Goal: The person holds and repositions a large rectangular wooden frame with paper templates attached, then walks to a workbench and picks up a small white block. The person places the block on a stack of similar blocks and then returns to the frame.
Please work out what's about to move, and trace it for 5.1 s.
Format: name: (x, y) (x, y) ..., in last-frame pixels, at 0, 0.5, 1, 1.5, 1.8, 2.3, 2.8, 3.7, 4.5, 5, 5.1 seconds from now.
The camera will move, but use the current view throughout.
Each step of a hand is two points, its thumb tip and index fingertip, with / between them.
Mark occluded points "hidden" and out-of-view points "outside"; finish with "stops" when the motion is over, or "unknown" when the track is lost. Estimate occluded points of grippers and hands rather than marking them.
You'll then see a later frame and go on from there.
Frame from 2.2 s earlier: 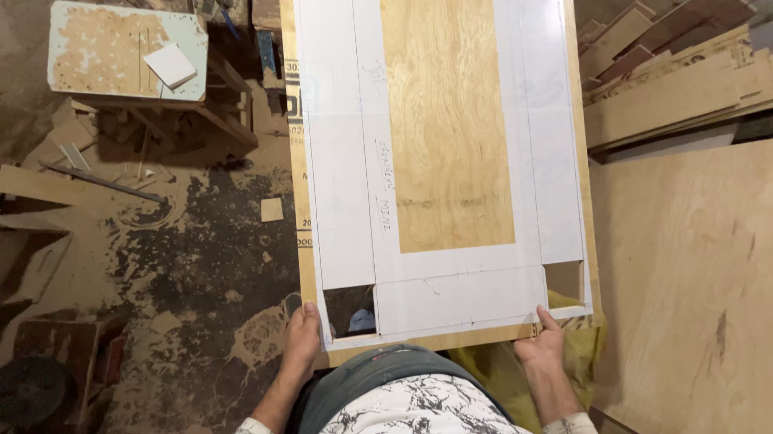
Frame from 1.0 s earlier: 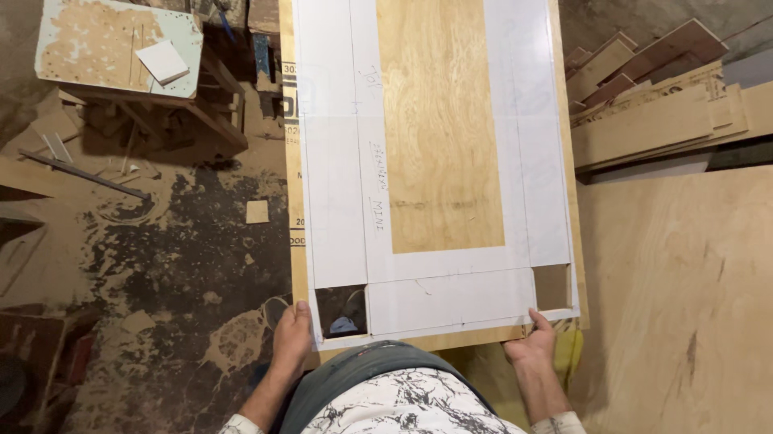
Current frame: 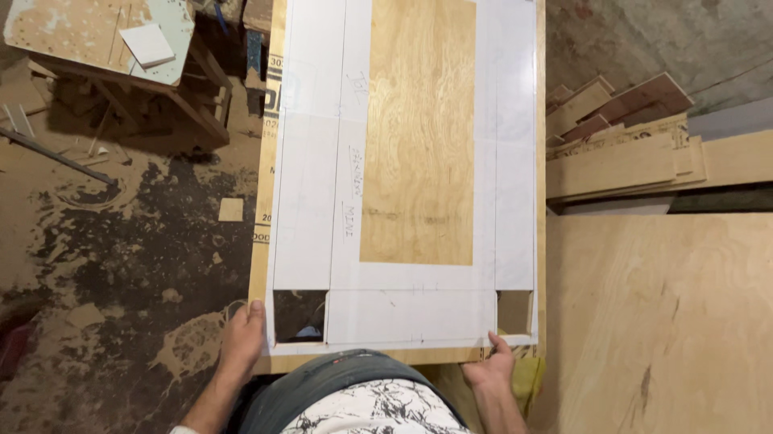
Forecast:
large plywood board with white paper template: (420, 127) (413, 128) (408, 124) (410, 123) (413, 120) (417, 116) (416, 112) (413, 109) (414, 102) (406, 101) (406, 101)
left hand: (256, 300)/(262, 315) (235, 299)/(245, 318) (226, 293)/(232, 313) (235, 294)/(239, 308) (240, 295)/(249, 310) (247, 291)/(251, 306) (249, 287)/(256, 306) (243, 281)/(250, 294) (250, 274)/(255, 291) (234, 270)/(239, 284) (240, 272)/(245, 286)
right hand: (492, 332)/(479, 325) (477, 342)/(461, 337) (472, 342)/(456, 342) (477, 340)/(461, 336) (481, 339)/(468, 335) (486, 331)/(473, 327) (485, 329)/(476, 329) (481, 323)/(466, 320) (486, 319)/(472, 317) (473, 314)/(461, 311) (478, 319)/(465, 314)

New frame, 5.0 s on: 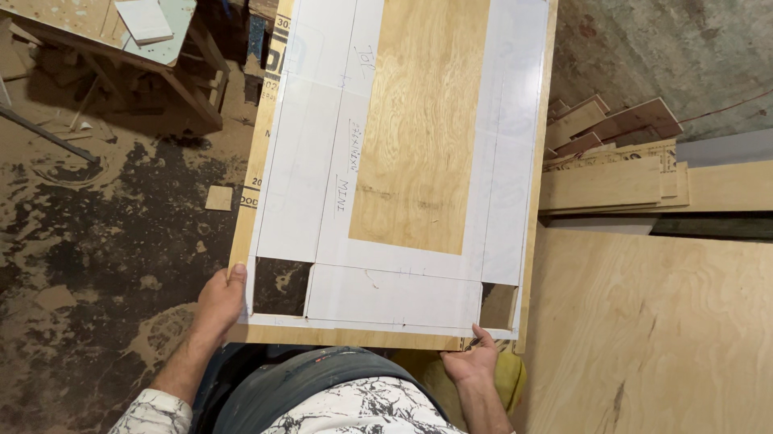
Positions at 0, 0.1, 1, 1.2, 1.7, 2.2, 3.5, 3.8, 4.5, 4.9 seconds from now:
large plywood board with white paper template: (424, 106) (423, 106) (421, 100) (421, 99) (410, 91) (401, 109) (416, 159) (417, 156) (420, 158) (425, 163)
left hand: (235, 261)/(238, 276) (241, 264)/(244, 278) (234, 252)/(235, 267) (235, 248)/(236, 267) (215, 237)/(216, 252) (179, 229)/(176, 248) (151, 171)/(137, 188) (153, 171)/(141, 184) (158, 173)/(145, 186) (168, 190)/(159, 215)
right hand: (471, 322)/(457, 318) (475, 327)/(461, 320) (472, 321)/(457, 314) (471, 315)/(457, 307) (456, 317)/(440, 309) (420, 343)/(398, 339) (339, 400)/(284, 397) (343, 399)/(290, 395) (347, 400)/(293, 392) (362, 400)/(337, 401)

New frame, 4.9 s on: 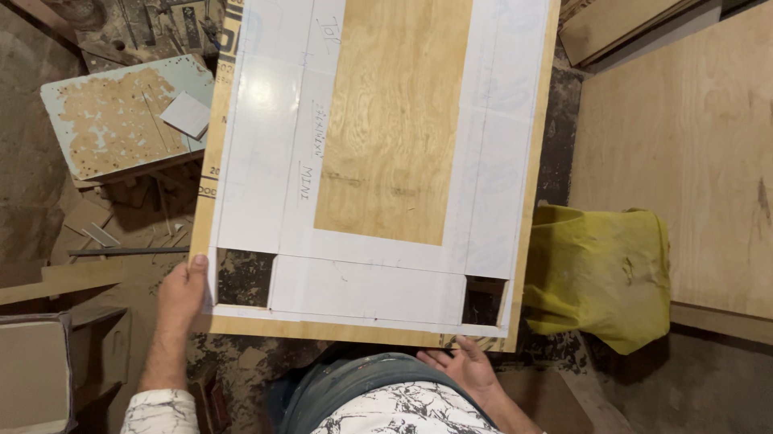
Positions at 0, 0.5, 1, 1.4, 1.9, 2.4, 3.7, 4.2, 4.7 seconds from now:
large plywood board with white paper template: (396, 94) (433, 93) (477, 106) (488, 112) (445, 122) (368, 170) (158, 91) (207, 111) (264, 124)
left hand: (199, 257)/(207, 279) (282, 283)/(290, 299) (365, 315)/(369, 327) (376, 321)/(378, 329) (431, 382)/(423, 383) (390, 396)/(395, 387) outside unknown
right hand: (458, 333)/(440, 340) (530, 302)/(512, 298) (593, 292)/(572, 287) (612, 295)/(582, 286) (547, 338)/(523, 340) outside (439, 140)/(437, 126) (450, 192)/(451, 170) (508, 152)/(507, 123)

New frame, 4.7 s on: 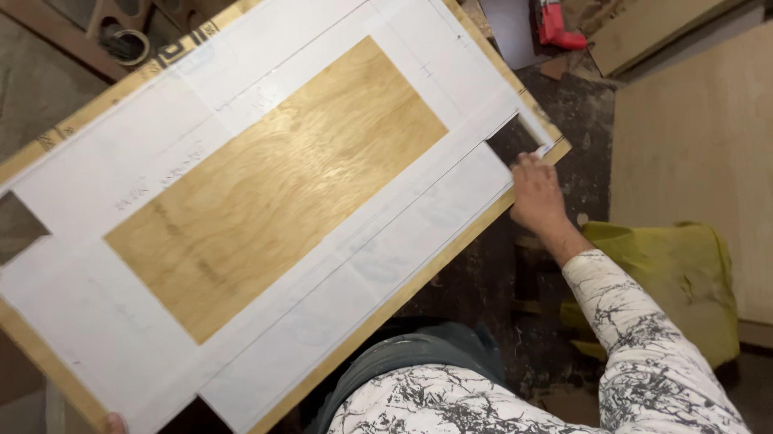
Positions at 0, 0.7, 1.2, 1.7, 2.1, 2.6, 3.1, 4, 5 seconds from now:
large plywood board with white paper template: (284, 187) (451, 191) (521, 180) (557, 149) (561, 129) (582, 109) (584, 105) (585, 92) (591, 81)
right hand: (520, 197)/(516, 170) outside/(554, 416) (620, 378)/(584, 366) (687, 328)/(665, 307) (674, 288)/(659, 277) (694, 248)/(681, 243) (698, 239)/(686, 234) (701, 230)/(687, 227) (712, 210)/(700, 210)

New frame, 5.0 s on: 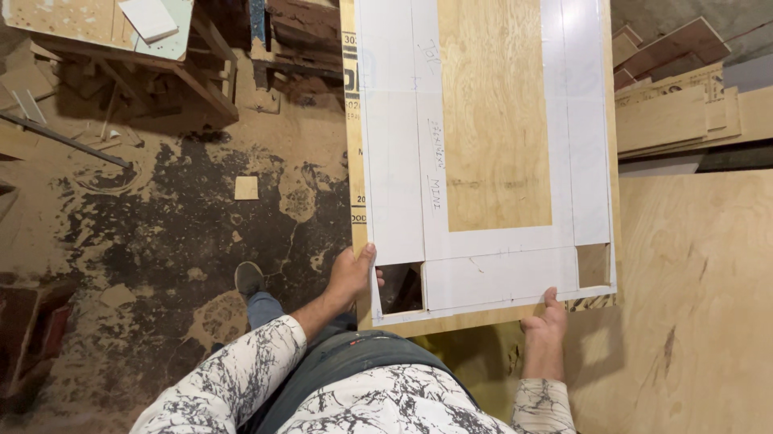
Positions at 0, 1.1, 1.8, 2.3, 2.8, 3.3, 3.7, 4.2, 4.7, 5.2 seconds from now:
large plywood board with white paper template: (495, 96) (491, 87) (490, 82) (493, 76) (494, 71) (496, 66) (496, 60) (497, 57) (498, 51) (500, 49)
left hand: (370, 243)/(375, 253) (370, 238)/(374, 249) (367, 233)/(369, 244) (372, 229)/(375, 240) (373, 225)/(374, 237) (376, 221)/(377, 234) (380, 217)/(381, 230) (379, 213)/(380, 227) (381, 207)/(382, 222) (382, 203)/(383, 217)
right hand: (554, 283)/(547, 281) (551, 281)/(544, 280) (549, 278)/(542, 279) (554, 275)/(547, 275) (555, 270)/(549, 269) (560, 267)/(552, 267) (561, 260)/(556, 260) (561, 258)/(554, 257) (562, 249)/(556, 249) (563, 247)/(555, 248)

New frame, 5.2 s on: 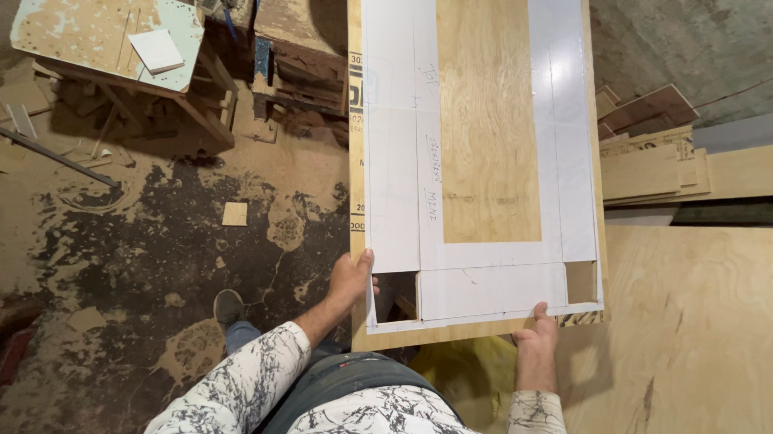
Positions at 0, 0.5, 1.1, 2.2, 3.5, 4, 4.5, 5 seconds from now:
large plywood board with white paper template: (488, 111) (487, 110) (486, 106) (479, 112) (473, 107) (473, 99) stops
left hand: (369, 250)/(369, 262) (367, 245)/(367, 257) (370, 239)/(371, 253) (350, 239)/(351, 252) (335, 231)/(337, 246) (336, 230)/(337, 243) (341, 225)/(339, 238) (338, 220)/(334, 233)
right hand: (544, 299)/(537, 299) (542, 295)/(534, 294) (545, 288)/(535, 292) (528, 304)/(516, 306) (517, 305)/(503, 301) (516, 300)/(505, 297) stops

